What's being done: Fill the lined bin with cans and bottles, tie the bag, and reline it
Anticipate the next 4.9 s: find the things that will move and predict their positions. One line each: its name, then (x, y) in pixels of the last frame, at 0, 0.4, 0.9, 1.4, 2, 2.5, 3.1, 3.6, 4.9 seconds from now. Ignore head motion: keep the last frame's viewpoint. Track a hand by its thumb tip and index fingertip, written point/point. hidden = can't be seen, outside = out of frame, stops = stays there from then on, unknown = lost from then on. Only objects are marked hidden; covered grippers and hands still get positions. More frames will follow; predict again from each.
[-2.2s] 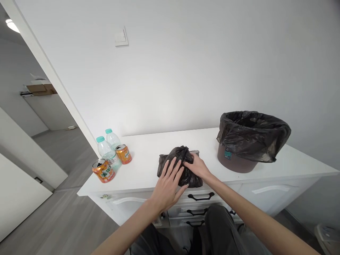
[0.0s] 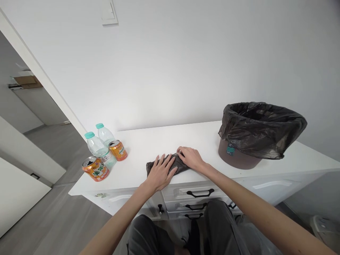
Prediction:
spare black trash bag: (170, 166) (169, 163) (163, 166) (183, 144) (196, 141) (200, 135) (203, 136) stops
left hand: (177, 170)/(176, 157) (175, 170)/(174, 158) (152, 163)/(150, 151) (151, 163)/(148, 154) (153, 165)/(150, 155) (153, 165)/(150, 156) (153, 166)/(150, 157) (154, 167)/(152, 158) (154, 168)/(152, 159)
right hand: (179, 153)/(178, 153) (179, 152)/(178, 152) (159, 178)/(160, 165) (184, 150)/(183, 145) (195, 148)/(196, 142) (193, 145)/(198, 141) (196, 149)/(201, 142) (194, 156)/(197, 148) (194, 155)/(196, 148)

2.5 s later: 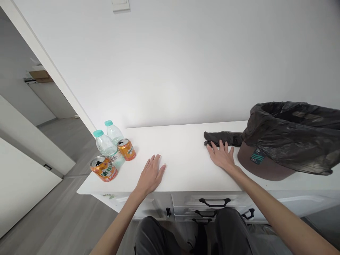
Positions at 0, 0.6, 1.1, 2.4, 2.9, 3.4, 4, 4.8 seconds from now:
right hand: (208, 147)/(212, 142) (211, 151)/(216, 143) (209, 159)/(211, 150) (210, 158)/(211, 150) unknown

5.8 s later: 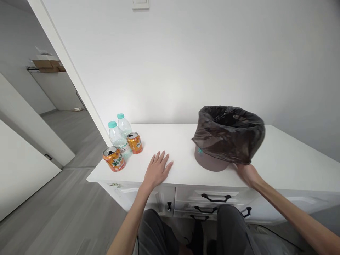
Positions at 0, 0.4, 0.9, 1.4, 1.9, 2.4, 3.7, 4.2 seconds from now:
brown plastic bin: (221, 143) (202, 140) stops
black bin liner bag: (228, 133) (205, 132) stops
orange soda can: (114, 159) (114, 159) (114, 159) (114, 159) (111, 160) (195, 94) hidden hidden
orange soda can: (135, 143) (135, 143) (135, 143) (135, 143) (135, 143) (135, 143) (135, 143) (141, 139)
right hand: (234, 155)/(226, 150) (226, 160)/(221, 159) (228, 159)/(224, 159) (227, 160)/(223, 160) (227, 160)/(223, 161) (227, 158)/(222, 160) stops

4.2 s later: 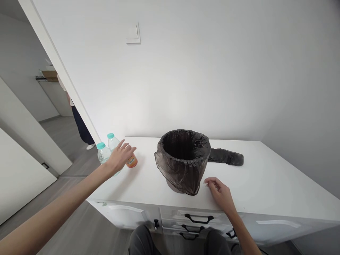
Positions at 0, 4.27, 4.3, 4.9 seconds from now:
orange soda can: (131, 159) (190, 151) stops
clear bottle with teal cap: (114, 144) (122, 121) (126, 117) (185, 149)
left hand: (131, 156)/(137, 154) (118, 125)/(103, 112) (118, 125)/(103, 112) (192, 144)/(196, 140)

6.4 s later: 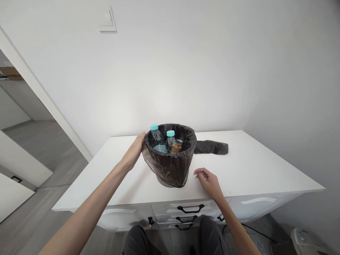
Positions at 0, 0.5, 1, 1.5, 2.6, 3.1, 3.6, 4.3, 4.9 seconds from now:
black bin liner bag: (169, 155) (169, 155) (172, 148) (175, 131) (174, 131) (172, 131) (170, 134) (171, 132) (174, 130)
left hand: (147, 131)/(153, 136) (144, 135)/(147, 145) (143, 128)/(137, 124) (128, 116)/(116, 107) (114, 116)/(116, 121) (147, 122)/(151, 116) (132, 106)/(132, 110) (175, 124)/(167, 133) (184, 136)/(156, 111)
right hand: (199, 173)/(195, 174) (197, 152)/(193, 156) (203, 124)/(206, 123) (238, 108)/(249, 101) (198, 153)/(196, 137) (196, 117)/(190, 116) (206, 103)/(208, 107) (155, 140)/(159, 131) unknown

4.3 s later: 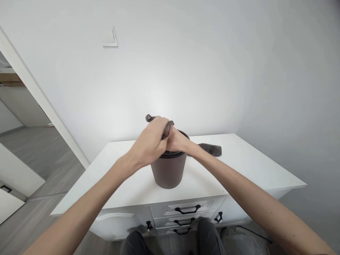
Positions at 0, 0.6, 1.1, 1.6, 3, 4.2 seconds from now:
black bin liner bag: (167, 135) (169, 133) (169, 136) (174, 140) (170, 141) (170, 141)
left hand: (171, 128)/(164, 136) (178, 138)/(155, 117) (180, 138)/(170, 126) (172, 131)/(174, 133) (177, 119)/(175, 120) (159, 116)/(158, 121)

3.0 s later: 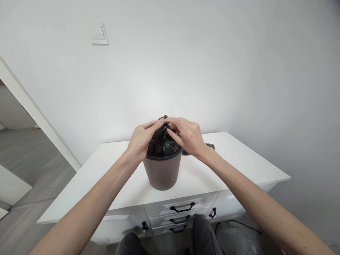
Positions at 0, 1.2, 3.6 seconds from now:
black bin liner bag: (163, 142) (164, 142) (209, 162)
left hand: (168, 119)/(167, 121) (151, 117)/(150, 121) (136, 168)/(138, 173)
right hand: (169, 127)/(164, 123) (163, 136)/(168, 139) (220, 144)/(220, 139)

